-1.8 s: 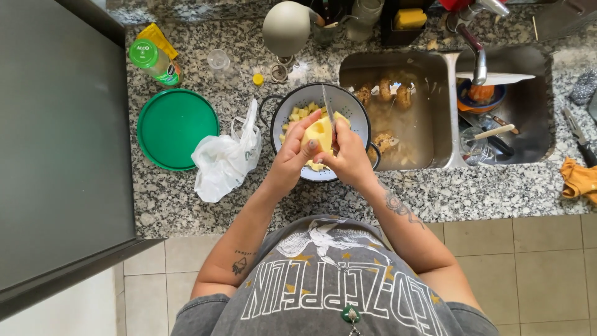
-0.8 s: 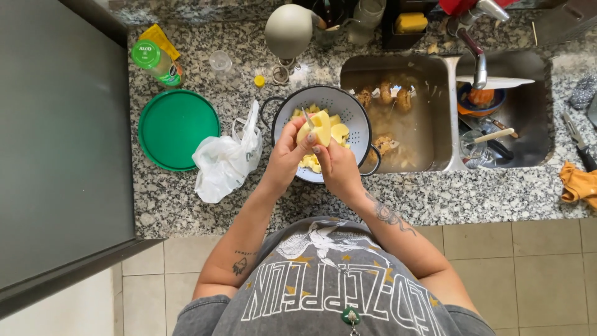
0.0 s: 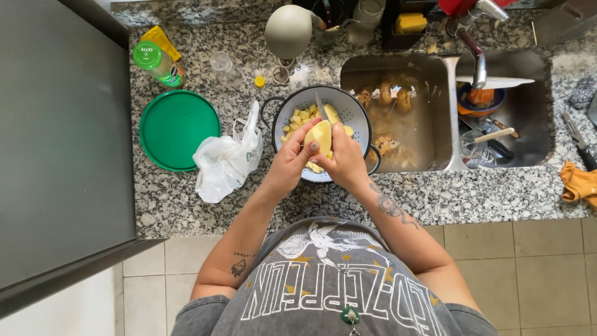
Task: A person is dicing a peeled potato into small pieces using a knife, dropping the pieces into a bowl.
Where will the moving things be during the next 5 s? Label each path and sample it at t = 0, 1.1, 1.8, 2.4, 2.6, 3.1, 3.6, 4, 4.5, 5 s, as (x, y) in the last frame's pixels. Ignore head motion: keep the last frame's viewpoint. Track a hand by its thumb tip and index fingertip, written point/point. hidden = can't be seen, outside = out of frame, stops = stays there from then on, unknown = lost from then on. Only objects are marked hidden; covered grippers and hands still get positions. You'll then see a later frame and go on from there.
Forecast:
small kitchen knife: (325, 115) (323, 124) (313, 139) (317, 141) (318, 138) (321, 128) (311, 145) (312, 148) (339, 129) (337, 116)
peeled potato: (319, 137) (313, 135) (316, 134) (316, 129) (305, 131) (318, 141) (318, 157) (322, 152) (315, 130) (327, 131)
left hand: (314, 142)/(316, 118) (310, 140)/(312, 119) (317, 137)/(318, 119) (310, 132)/(313, 116) (306, 131)/(302, 117) (321, 144)/(316, 131) (317, 153)/(328, 131) (315, 148)/(328, 134) (314, 127)/(317, 119) (325, 135)/(322, 126)
right hand: (302, 159)/(327, 139) (311, 153)/(327, 156) (306, 149)/(318, 142) (324, 137)/(322, 169) (326, 132)/(330, 165) (319, 149)/(327, 156) (313, 164)/(321, 170) (319, 159)/(329, 184) (349, 117)/(342, 150) (333, 132)/(335, 139)

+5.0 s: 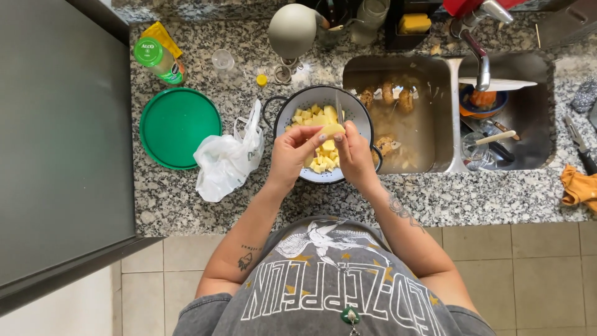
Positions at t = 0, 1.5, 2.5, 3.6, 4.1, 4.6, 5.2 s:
small kitchen knife: (340, 117) (335, 120) (331, 119) (328, 125) (373, 150) (348, 143) (317, 123)
broad potato slice: hidden hidden hidden hidden (322, 126) (334, 148) (319, 131)
left hand: (328, 135)/(325, 127) (326, 135)/(322, 126) (323, 136)/(307, 110) (333, 141)/(327, 130) (323, 136)/(320, 118) (332, 139)/(329, 131) (322, 122)/(320, 116)
right hand: (336, 132)/(338, 140) (345, 128)/(335, 152) (330, 126)/(328, 149) (330, 132)/(329, 155) (381, 127)/(362, 153) (340, 159)/(347, 159) (321, 137)/(330, 151)

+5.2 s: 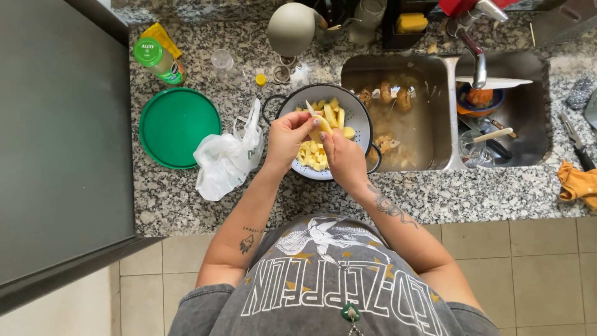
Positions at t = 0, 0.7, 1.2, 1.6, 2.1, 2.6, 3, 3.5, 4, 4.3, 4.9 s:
small kitchen knife: (316, 119) (320, 116) (312, 124) (332, 123) (335, 120) (334, 120) (328, 126) (325, 125) (321, 130) (342, 133) (336, 131)
broad potato slice: (319, 128) (322, 127) (319, 129) (320, 131) (326, 134) (326, 136) (323, 133) (323, 136) (325, 138) hidden hidden
left hand: (322, 118)/(319, 113) (323, 123)/(318, 113) (321, 123)/(320, 119) (312, 122)/(311, 116) (321, 135)/(317, 127) (321, 136)/(318, 130) (321, 134)/(318, 129) (323, 135)/(322, 130) (322, 142)/(321, 135) (320, 145)/(320, 133) (335, 144)/(330, 132)
right hand: (321, 133)/(329, 147) (318, 133)/(332, 148) (316, 139)/(328, 157) (317, 144)/(332, 148) (326, 136)/(332, 141) (325, 141)/(333, 126) (327, 135)/(325, 140) (329, 137)/(326, 145) (325, 136)/(323, 153) (356, 121)/(336, 140) (331, 149)/(339, 151)

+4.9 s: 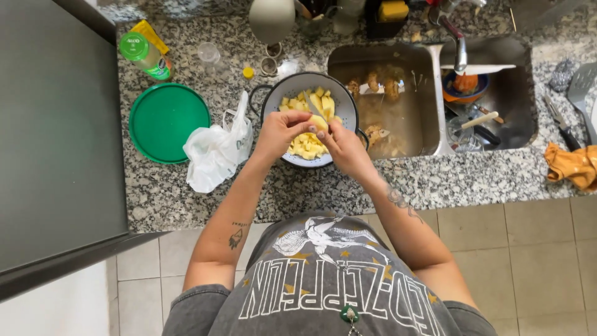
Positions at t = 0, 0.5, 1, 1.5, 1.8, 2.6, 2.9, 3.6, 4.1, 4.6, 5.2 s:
small kitchen knife: (319, 115) (298, 100) (304, 117) (318, 104) (320, 100) (309, 109) (311, 103) (317, 100) (320, 105) (312, 109) (301, 117)
small potato slice: (318, 124) (305, 112) (304, 110) (308, 115) (312, 114) (311, 117) (314, 113) (309, 113) (306, 112) (307, 116) (302, 125)
left hand: (318, 127)/(313, 116) (298, 102)/(312, 91) (304, 114)/(307, 92) (302, 110)/(306, 107) (308, 119)/(308, 115) (309, 120)/(308, 117) (309, 118)/(312, 115) (300, 110)/(304, 101) (302, 114)/(300, 109) (306, 116)/(304, 113) (302, 125)/(300, 123)
right hand: (315, 131)/(323, 136) (300, 118)/(307, 125) (309, 110)/(317, 138) (308, 123)/(317, 126) (316, 112)/(323, 122) (314, 116)/(313, 129) (309, 115)/(317, 128) (306, 120)/(318, 126) (331, 105)/(320, 130) (318, 112)/(307, 134) (304, 122)/(306, 147)

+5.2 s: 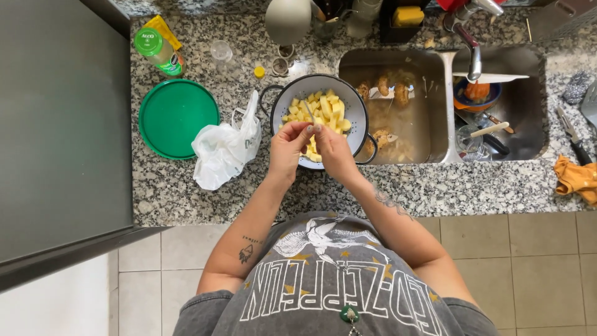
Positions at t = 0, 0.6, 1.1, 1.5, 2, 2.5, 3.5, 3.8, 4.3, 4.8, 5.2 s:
small kitchen knife: (313, 119) (371, 138) (338, 119) (329, 112) (315, 121) (377, 136) (331, 108) (329, 107) (326, 111) (320, 114) (317, 116)
potato stick: hidden hidden (336, 133) (320, 126) (315, 130) hidden hidden hidden hidden hidden hidden
left hand: (314, 127)/(312, 125) (337, 133)/(327, 128) (332, 141)/(329, 130) (315, 129)/(314, 123) (313, 132)/(313, 129) (340, 113)/(340, 105) (323, 129)/(320, 120) (322, 129)/(319, 119) (324, 130)/(321, 118) (325, 136)/(316, 124) (326, 132)/(313, 121)
right hand: (317, 124)/(316, 149) (387, 114)/(360, 137) (335, 130)/(336, 147) (324, 123)/(327, 143) (321, 123)/(321, 149) (395, 111)/(368, 136) (333, 116)/(334, 140) (329, 121)/(333, 138) (327, 119)/(327, 142) stops

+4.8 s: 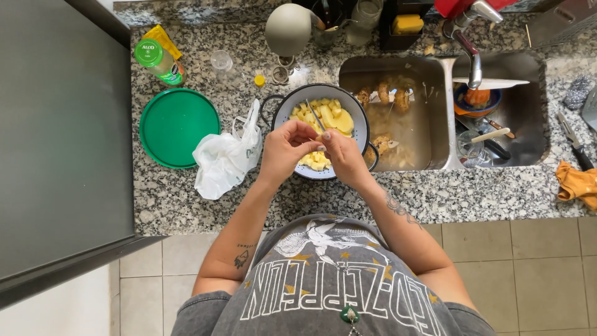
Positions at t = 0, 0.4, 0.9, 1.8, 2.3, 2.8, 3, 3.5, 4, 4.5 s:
small kitchen knife: (320, 124) (317, 126) (348, 133) (376, 143) (364, 121) (321, 115) (317, 118) (316, 114) (308, 120) (318, 130)
rounded potato slice: (343, 121) (343, 121) (343, 121) (350, 120) (343, 112) (325, 127) (327, 126) (322, 124) (319, 123) (317, 123)
left hand: (325, 147)/(316, 135) (326, 142)/(314, 131) (319, 117)/(324, 119) (339, 129)/(343, 109) (341, 111)/(339, 106) (323, 122)/(322, 118) (323, 120)/(323, 119) (323, 125)/(317, 110) (315, 118)/(328, 107) (315, 127)/(314, 110)
right hand: (327, 130)/(326, 155) (325, 127)/(324, 152) (371, 116)/(343, 147) (392, 121)/(366, 142) (360, 128)/(359, 143) (322, 134)/(328, 142) (323, 136)/(326, 143) (321, 135)/(331, 151) (317, 135)/(325, 152) (328, 127)/(334, 157)

